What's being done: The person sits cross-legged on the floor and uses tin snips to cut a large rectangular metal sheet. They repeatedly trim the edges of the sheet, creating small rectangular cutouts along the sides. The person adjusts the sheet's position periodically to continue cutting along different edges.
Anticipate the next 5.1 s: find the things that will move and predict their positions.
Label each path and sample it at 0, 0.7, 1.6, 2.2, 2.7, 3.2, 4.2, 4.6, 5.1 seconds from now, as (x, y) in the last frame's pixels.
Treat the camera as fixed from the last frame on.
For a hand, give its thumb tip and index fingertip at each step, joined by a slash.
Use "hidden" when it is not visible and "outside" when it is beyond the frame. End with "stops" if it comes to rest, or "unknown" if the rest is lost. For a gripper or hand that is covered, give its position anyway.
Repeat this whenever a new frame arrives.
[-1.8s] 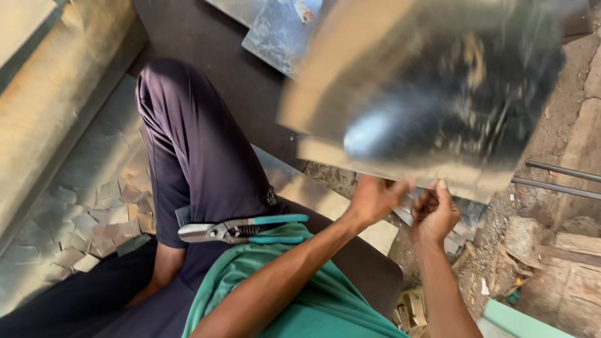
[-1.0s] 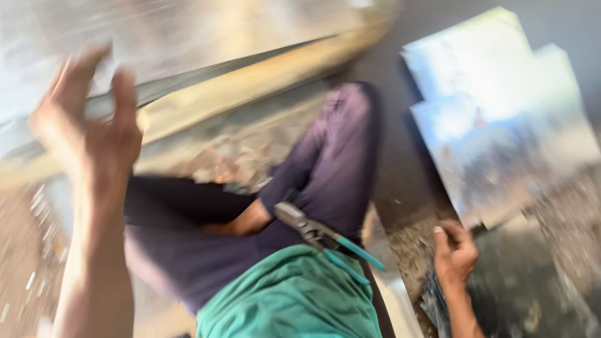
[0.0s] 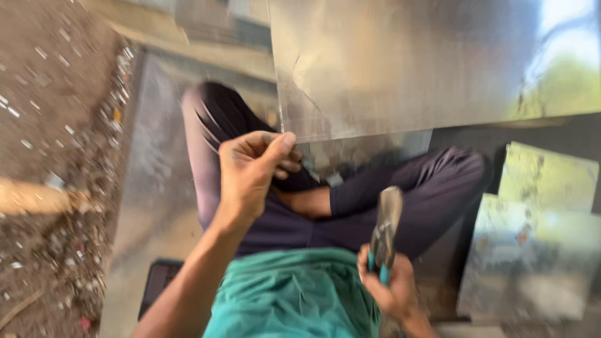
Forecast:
tin snips with teal handles: (384, 239) (329, 177) (398, 223) (391, 209) (421, 212) (351, 211) (367, 211) (397, 221) (402, 213)
shiny rectangular metal sheet: (432, 56) (384, 61) (308, 92) (320, 102) (297, 80) (387, 87) (397, 109) (322, 108) (323, 111)
left hand: (289, 124)/(293, 131) (284, 122)/(286, 118) (373, 154)/(369, 156) (401, 166)/(386, 149) (416, 161)/(407, 147) (282, 148)/(285, 145) (323, 87)/(326, 114) (408, 173)/(379, 140) (417, 170)/(377, 132)
right hand: (365, 268)/(360, 256) (324, 227)/(311, 198) (384, 262)/(373, 227) (388, 242)/(379, 237) (411, 239)/(408, 233) (358, 265)/(339, 242) (379, 254)/(361, 238) (381, 263)/(373, 232) (391, 244)/(383, 239)

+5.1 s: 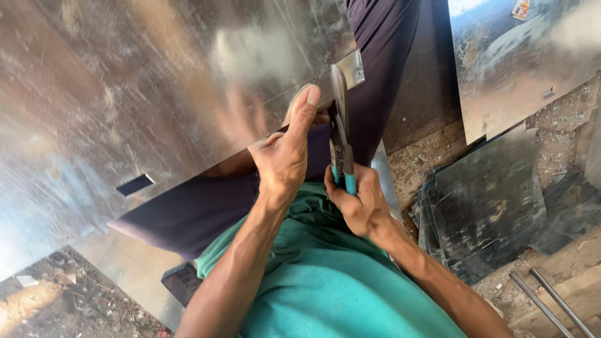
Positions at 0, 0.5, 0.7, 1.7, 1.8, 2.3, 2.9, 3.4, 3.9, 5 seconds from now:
tin snips with teal handles: (341, 141) (367, 144) (347, 155) (223, 172) (227, 168) (260, 160) (313, 145) (327, 140) (323, 147) (253, 156)
shiny rectangular metal sheet: (160, 99) (98, 116) (68, 135) outside (6, 98) outside (98, 116) (44, 130) (18, 141) (18, 116)
left hand: (308, 104)/(245, 77) (320, 110)/(302, 90) (149, 178)/(129, 171) (108, 173)/(112, 162) (115, 171)/(121, 164) (6, 77)/(66, 116) (267, 106)/(261, 95) (241, 86)/(242, 77) (128, 177)/(138, 162) (119, 160)/(131, 157)
right hand: (335, 192)/(328, 186) (355, 182)/(353, 177) (357, 187)/(355, 184) (236, 236)/(214, 211) (241, 230)/(222, 207) (277, 211)/(279, 208) (313, 205)/(296, 172) (336, 173)/(337, 164) (343, 183)/(342, 178) (268, 207)/(269, 207)

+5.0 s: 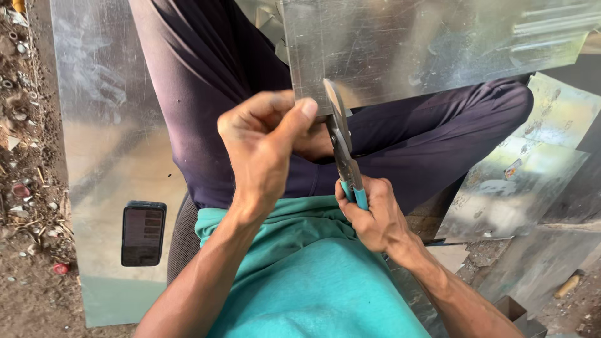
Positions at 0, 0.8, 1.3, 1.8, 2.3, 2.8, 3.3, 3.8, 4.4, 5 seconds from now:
tin snips with teal handles: (345, 155) (391, 175) (387, 180) (373, 190) (350, 207) (350, 207) (350, 207) (384, 211) (393, 194) (336, 155)
shiny rectangular metal sheet: (432, 42) (396, 57) (430, 65) outside (518, 105) (403, 284) (425, 288) stops
shiny rectangular metal sheet: hidden hidden hidden hidden hidden hidden outside outside outside (432, 8)
left hand: (304, 97)/(305, 100) (433, 135)/(427, 124) (431, 117)/(411, 103) (274, 84)/(273, 72) (391, 161)/(406, 159) outside outside outside (320, 102)/(324, 97) (296, 104)/(295, 96)
right hand: (348, 206)/(343, 206) (382, 223)/(376, 189) (403, 211)/(404, 208) (377, 220)/(403, 194) (448, 189)/(444, 184) (391, 311)/(384, 305) (416, 230)/(407, 231) (378, 238)/(388, 228) (378, 228)/(365, 210) (350, 219)/(329, 191)

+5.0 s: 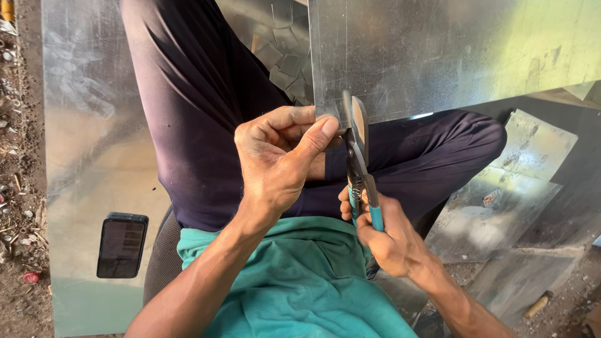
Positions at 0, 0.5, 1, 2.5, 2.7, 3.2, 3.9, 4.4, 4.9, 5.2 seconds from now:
tin snips with teal handles: (360, 171) (372, 194) (417, 208) (388, 213) (369, 207) (365, 181) (445, 220) (453, 202) (461, 207) (439, 222)
shiny rectangular metal sheet: (451, 47) (449, 73) (344, 73) (455, 91) (459, 99) (450, 93) (376, 64) (397, 74) (378, 60) (373, 70)
left hand: (327, 124)/(324, 117) (342, 43)/(325, 95) (423, 158)/(408, 130) (329, 139)/(330, 137) (344, 142)/(343, 133) (340, 136)/(338, 133) (449, 156)/(443, 148) (467, 158)/(456, 144) (475, 142)/(464, 134) (411, 171)/(406, 151)
right hand: (365, 231)/(345, 204) (380, 238)/(363, 223) (382, 256)/(373, 218) (375, 260)/(359, 233) (364, 259)/(343, 218) (362, 233)/(352, 221) (400, 263)/(391, 226) (410, 246)/(405, 216) (427, 237)/(432, 242) (409, 247)/(406, 243)

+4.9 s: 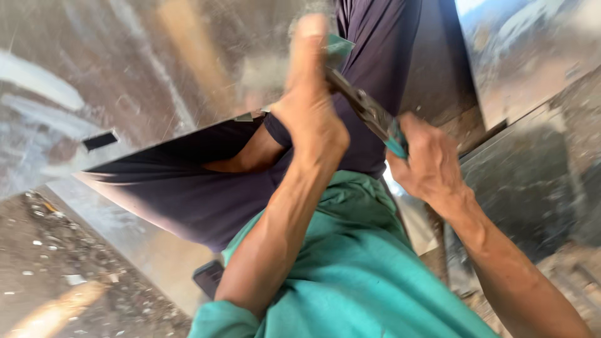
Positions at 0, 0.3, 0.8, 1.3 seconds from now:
tin snips with teal handles: (371, 113) (370, 139) (327, 152) (259, 151)
shiny rectangular metal sheet: (150, 66) (143, 84) (195, 39) outside
left hand: (310, 47)/(311, 40) (270, 129)/(254, 114) (150, 127)/(152, 121) (163, 140)/(169, 127)
right hand: (384, 157)/(395, 156) (376, 176)/(374, 172) (346, 197)/(335, 194) (287, 209)/(262, 185)

